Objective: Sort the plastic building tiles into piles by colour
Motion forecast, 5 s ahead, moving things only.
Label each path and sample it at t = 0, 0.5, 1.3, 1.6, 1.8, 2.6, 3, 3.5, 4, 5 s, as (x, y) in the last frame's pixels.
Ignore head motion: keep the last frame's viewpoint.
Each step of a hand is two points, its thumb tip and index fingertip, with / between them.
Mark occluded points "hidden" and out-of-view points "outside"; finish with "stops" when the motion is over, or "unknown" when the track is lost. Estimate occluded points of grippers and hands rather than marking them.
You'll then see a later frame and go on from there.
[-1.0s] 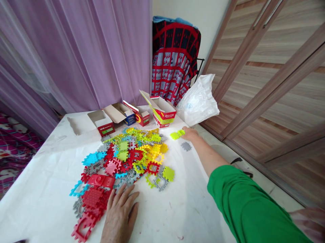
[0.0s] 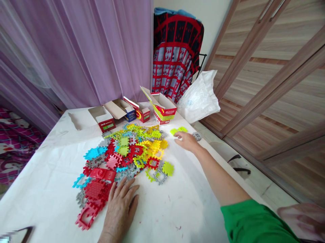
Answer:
solid lime green tile: (168, 169) (170, 168) (175, 130) stops
lime green frame tile: hidden hidden hidden hidden hidden (173, 154) (175, 158) (180, 146) (184, 128) (183, 131)
right hand: (176, 142)/(174, 138) (173, 173)/(171, 164) (174, 134)/(176, 128) (173, 134)/(174, 129) (165, 135)/(164, 131) (175, 149)/(171, 147) (175, 164)/(177, 156) (181, 150)/(182, 142) (184, 131)/(188, 125) (156, 152)/(154, 151)

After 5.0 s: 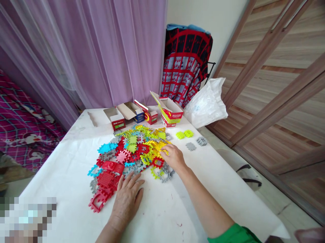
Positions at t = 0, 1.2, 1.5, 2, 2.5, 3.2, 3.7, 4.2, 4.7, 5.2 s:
lime green frame tile: hidden (182, 167) (178, 164) (182, 155) (190, 132) stops
yellow frame tile: hidden hidden hidden hidden hidden hidden hidden (170, 142) (180, 157) (181, 158)
right hand: (161, 152)/(160, 150) (184, 161)/(183, 159) (183, 163)/(184, 158) (184, 158)/(186, 152) (191, 133)/(193, 129) (183, 138)/(181, 137) (164, 145)/(162, 141) (174, 141)/(172, 141) (183, 152)/(181, 153) (183, 164)/(184, 158)

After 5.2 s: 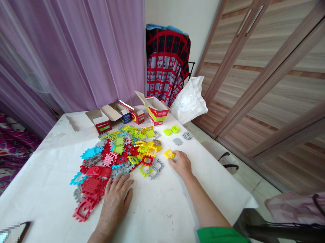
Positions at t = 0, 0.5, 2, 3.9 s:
yellow frame tile: (169, 154) (169, 153) (170, 153) (194, 145)
yellow frame tile: hidden hidden (178, 152) (194, 144)
right hand: (171, 159)/(172, 154) (167, 154)/(167, 151) (181, 158)/(176, 150) (198, 149)/(189, 143)

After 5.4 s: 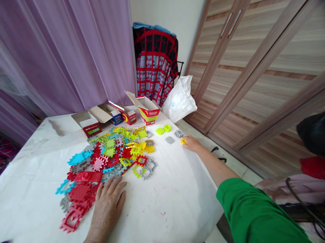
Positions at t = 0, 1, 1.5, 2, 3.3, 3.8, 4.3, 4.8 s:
solid yellow tile: hidden hidden (161, 157) (165, 153) (180, 146) stops
yellow frame tile: hidden hidden hidden hidden hidden (159, 151) (163, 158) (184, 143)
right hand: (184, 145)/(183, 138) (152, 153)/(152, 152) (169, 159)/(168, 156) (167, 157)/(170, 152) (146, 151)/(142, 144) (162, 148)/(161, 151) (167, 163)/(166, 155) (185, 148)/(186, 143)

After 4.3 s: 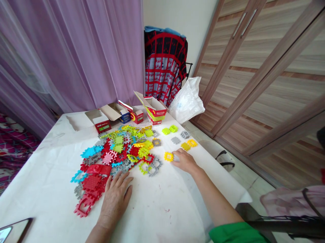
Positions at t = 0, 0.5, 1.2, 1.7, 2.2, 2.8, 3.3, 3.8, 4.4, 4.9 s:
yellow frame tile: (169, 157) (191, 143) (193, 142) (193, 142) (193, 142) (193, 142) (193, 142) hidden hidden hidden
yellow frame tile: hidden hidden hidden hidden (144, 144) (166, 158) (171, 153) (193, 142) stops
right hand: (173, 162)/(172, 155) (191, 149)/(192, 144) (194, 145)/(197, 144) (174, 144)/(173, 144) (148, 144)/(146, 144) (173, 160)/(173, 157) (172, 158)/(175, 153) (195, 144)/(198, 141) (189, 142)/(191, 139) (138, 151)/(139, 147)

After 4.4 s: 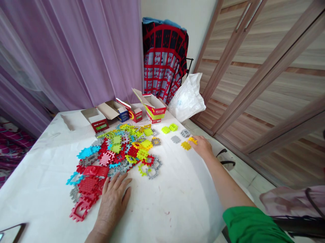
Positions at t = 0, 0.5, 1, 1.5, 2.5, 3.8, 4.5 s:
yellow frame tile: hidden (137, 146) (159, 149) (174, 161) (193, 140) stops
right hand: (189, 141)/(191, 138) (136, 151)/(137, 147) (159, 156)/(159, 154) (178, 167)/(179, 158) (196, 143)/(198, 140) (177, 151)/(176, 148) (154, 155)/(152, 157)

